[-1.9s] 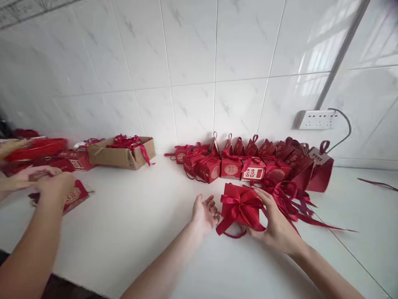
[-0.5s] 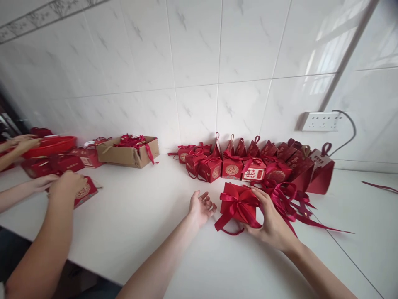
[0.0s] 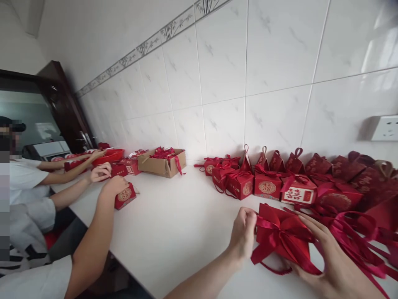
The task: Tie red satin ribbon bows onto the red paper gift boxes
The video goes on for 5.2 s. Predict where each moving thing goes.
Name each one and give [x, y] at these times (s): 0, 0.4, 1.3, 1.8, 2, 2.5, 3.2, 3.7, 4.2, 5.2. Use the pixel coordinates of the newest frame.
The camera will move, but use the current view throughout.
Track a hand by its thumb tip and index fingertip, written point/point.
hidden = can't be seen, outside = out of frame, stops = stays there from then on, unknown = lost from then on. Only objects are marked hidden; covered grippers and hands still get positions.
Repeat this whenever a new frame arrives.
red gift box with bow and red cord handle: [283, 238] [282, 233] [287, 231] [282, 234] [291, 234] [283, 232] [286, 231] [287, 232] [283, 232] [283, 232]
left hand: [254, 210]/[255, 217] [268, 223]/[261, 217] [281, 249]/[277, 242] [237, 205]/[240, 210] [278, 235]/[271, 224] [270, 228]/[270, 229] [280, 247]/[289, 252] [279, 244]/[285, 246] [233, 206]/[240, 207] [239, 209]/[237, 209]
right hand: [292, 254]/[297, 217] [287, 254]/[295, 213] [289, 253]/[301, 213] [291, 250]/[302, 213] [297, 250]/[308, 214] [289, 253]/[301, 213] [291, 254]/[311, 217] [290, 253]/[308, 215] [291, 252]/[304, 213] [289, 252]/[300, 213]

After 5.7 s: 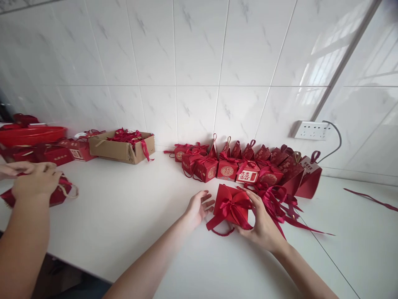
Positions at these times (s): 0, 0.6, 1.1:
left hand: [207, 193]/[207, 192] [226, 207]/[227, 207] [234, 220]/[238, 223]
right hand: [236, 221]/[245, 191] [235, 223]/[250, 191] [238, 223]/[262, 194]

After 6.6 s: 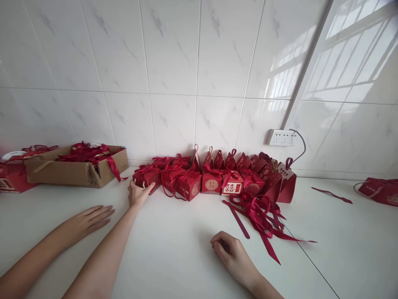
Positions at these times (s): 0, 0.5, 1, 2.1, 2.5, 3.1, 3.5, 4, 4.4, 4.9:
red gift box with gold rope handles: hidden [191, 220] hidden [224, 249] [222, 250] [219, 249] [208, 252] [209, 240] [213, 240] [219, 250]
red satin ribbon: hidden [185, 202] hidden [223, 230] [221, 231] [217, 229] [210, 225] [211, 219] [211, 223] [218, 230]
right hand: [216, 245]/[212, 251] [231, 229]/[224, 231] unknown

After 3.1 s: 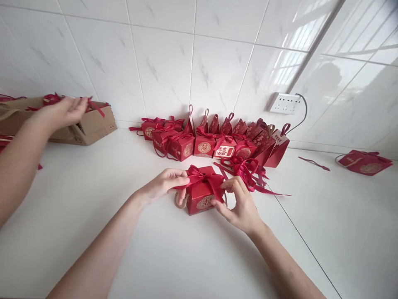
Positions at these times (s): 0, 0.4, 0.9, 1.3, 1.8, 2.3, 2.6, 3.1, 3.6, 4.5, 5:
red gift box with gold rope handles: [203, 193] [192, 195] [194, 188] [198, 187] [203, 195] [207, 197] [202, 208] [205, 212] [208, 210] [207, 215] [207, 216]
red satin ribbon: [203, 178] [196, 175] [198, 171] [198, 174] [203, 180] [207, 188] [209, 192] [209, 195] [213, 193] [211, 190] [211, 189]
left hand: [193, 181]/[186, 190] [158, 156]/[154, 162] [131, 150]/[131, 157] [130, 148]/[130, 154] [158, 158]/[166, 162] [193, 177]/[195, 173] [202, 190]/[206, 187] [205, 191]/[204, 196] [208, 193]/[208, 194] [201, 183]/[200, 184] [205, 182]/[200, 182]
right hand: [215, 197]/[221, 194] [243, 174]/[242, 180] [263, 168]/[262, 173] [266, 166]/[267, 174] [258, 174]/[243, 179] [230, 182]/[228, 179] [216, 196]/[212, 198] [212, 195]/[211, 199] [213, 194]/[212, 196] [223, 192]/[226, 205] [219, 192]/[219, 203]

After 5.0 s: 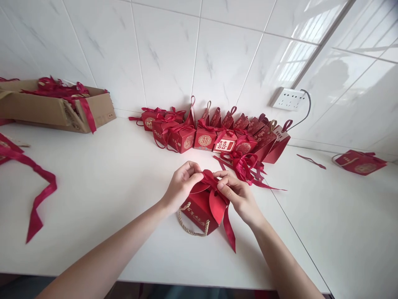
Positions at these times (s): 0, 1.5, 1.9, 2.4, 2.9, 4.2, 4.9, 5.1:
red gift box with gold rope handles: [205, 206] [204, 208] [204, 205] [202, 204] [201, 206] [200, 210] [199, 214] [196, 217]
red satin ribbon: [210, 180] [209, 186] [202, 178] [202, 173] [198, 177] [200, 178] [206, 191] [204, 188]
left hand: [204, 174]/[199, 173] [202, 189]/[197, 185] [191, 177]/[189, 170] [172, 156]/[174, 158] [172, 156]/[174, 153] [152, 139]/[158, 146] [147, 133]/[151, 139] [138, 118]/[144, 126]

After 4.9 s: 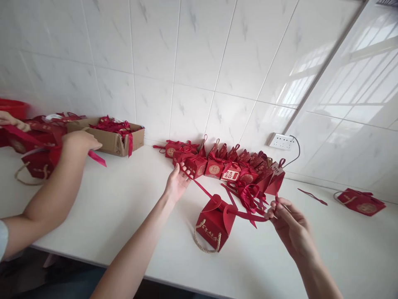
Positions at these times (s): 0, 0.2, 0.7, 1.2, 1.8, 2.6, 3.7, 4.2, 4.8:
red gift box with gold rope handles: [216, 223] [215, 223] [226, 215] [238, 197] [256, 196] [257, 194] [241, 199] stops
red satin ribbon: [221, 206] [221, 203] [228, 196] [236, 188] [252, 184] [257, 183] [241, 188] [240, 193] [241, 194]
left hand: [180, 160]/[181, 164] [183, 154]/[183, 158] [225, 148]/[225, 156] [230, 149]/[234, 153] [235, 146]/[238, 149] [218, 131]/[211, 135] [220, 130]/[219, 147] [233, 148]/[229, 155] [232, 146]/[228, 155]
right hand: [277, 203]/[275, 201] [275, 195]/[275, 187] [253, 155]/[249, 162] [249, 156]/[245, 163] [277, 154]/[273, 155] [306, 152]/[302, 156] [287, 155]/[283, 160] [268, 164]/[266, 167] [272, 158]/[270, 161]

